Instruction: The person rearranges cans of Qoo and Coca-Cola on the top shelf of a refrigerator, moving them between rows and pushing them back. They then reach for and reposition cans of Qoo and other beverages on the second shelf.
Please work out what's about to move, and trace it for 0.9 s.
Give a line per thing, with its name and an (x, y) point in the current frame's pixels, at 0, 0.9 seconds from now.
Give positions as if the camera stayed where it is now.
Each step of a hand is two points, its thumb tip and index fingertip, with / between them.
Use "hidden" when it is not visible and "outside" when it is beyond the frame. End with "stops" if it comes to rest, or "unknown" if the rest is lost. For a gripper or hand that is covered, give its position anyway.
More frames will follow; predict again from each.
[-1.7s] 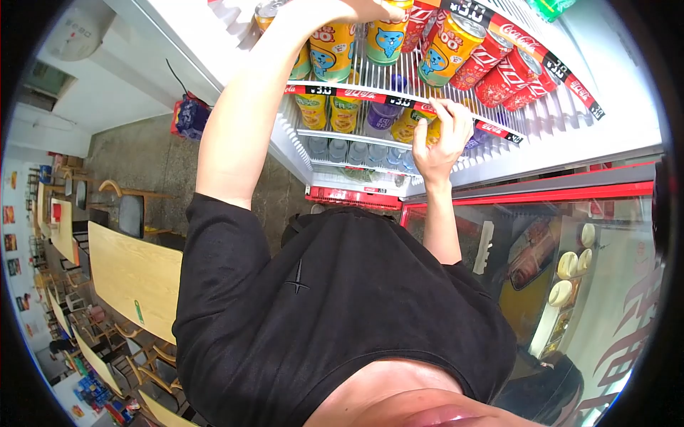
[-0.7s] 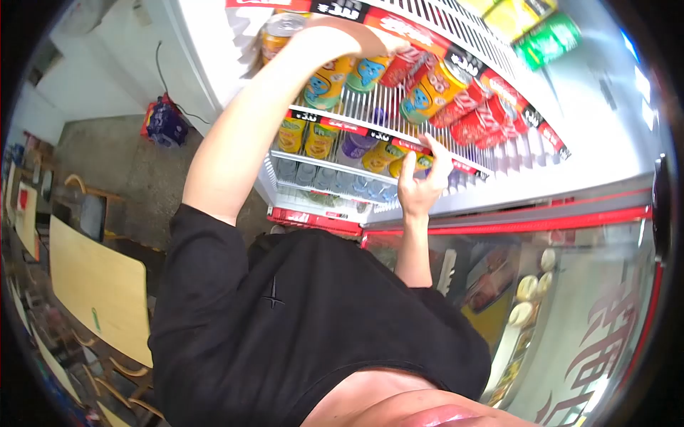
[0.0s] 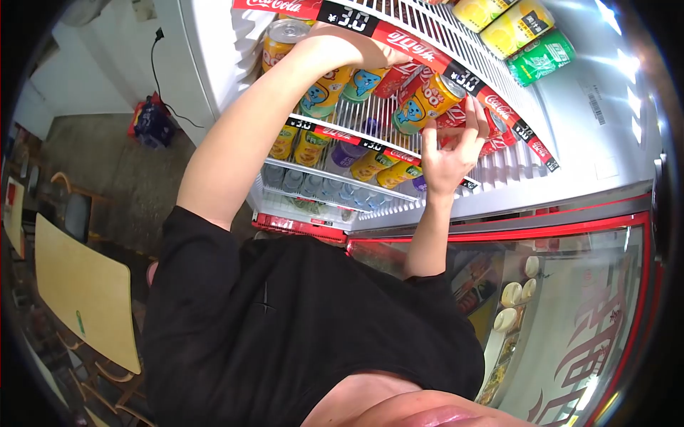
yellow Qoo can: (425, 104) (372, 96)
right hand: (434, 120)/(466, 100) (380, 103)/(401, 76)

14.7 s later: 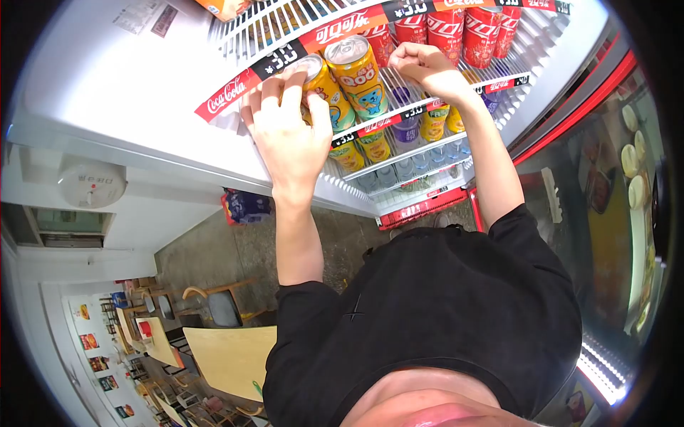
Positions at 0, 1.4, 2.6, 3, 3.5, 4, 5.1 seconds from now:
right hand: (397, 65)/(394, 68) (391, 70)/(389, 75) (391, 71)/(391, 77) (389, 70)/(390, 77) (390, 70)/(390, 76) (392, 68)/(391, 72) (430, 33)/(435, 1)

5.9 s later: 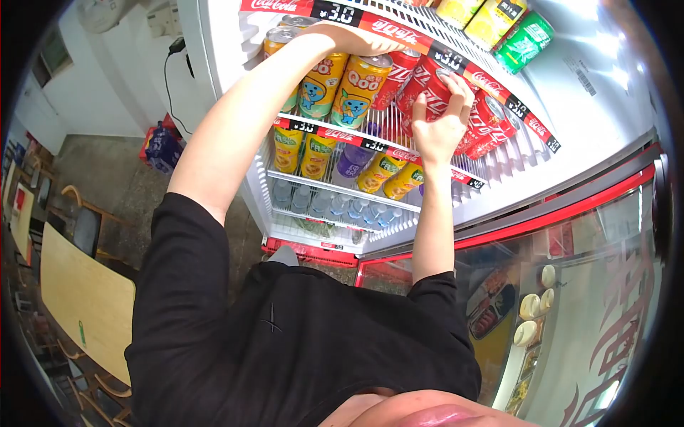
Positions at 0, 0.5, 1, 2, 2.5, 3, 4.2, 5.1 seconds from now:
red Coca-Cola can: (434, 99) (405, 98) (399, 97) (393, 98) stops
red Coca-Cola can: (417, 83) (417, 83) (417, 83) (417, 83) (417, 83) (417, 83) (441, 88) (437, 86)
right hand: (426, 98)/(446, 77) (401, 101)/(433, 72) (411, 107)/(410, 95) (425, 97)/(421, 94) (417, 102)/(428, 84) (408, 103)/(415, 87) (415, 104)/(417, 109) (406, 103)/(437, 97)

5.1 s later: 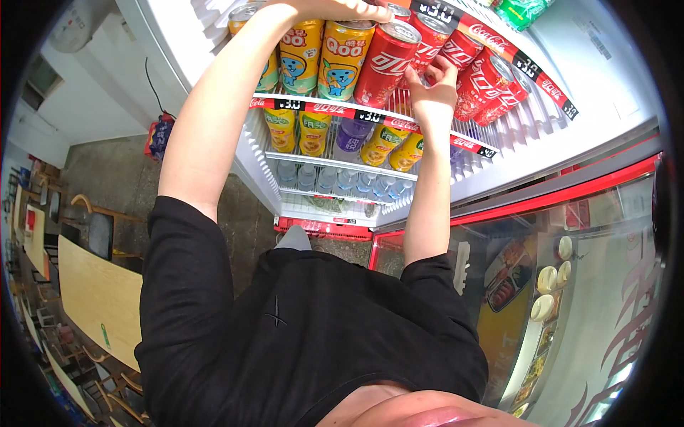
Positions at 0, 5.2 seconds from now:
right hand: (401, 68)/(436, 60) (421, 67)/(440, 63)

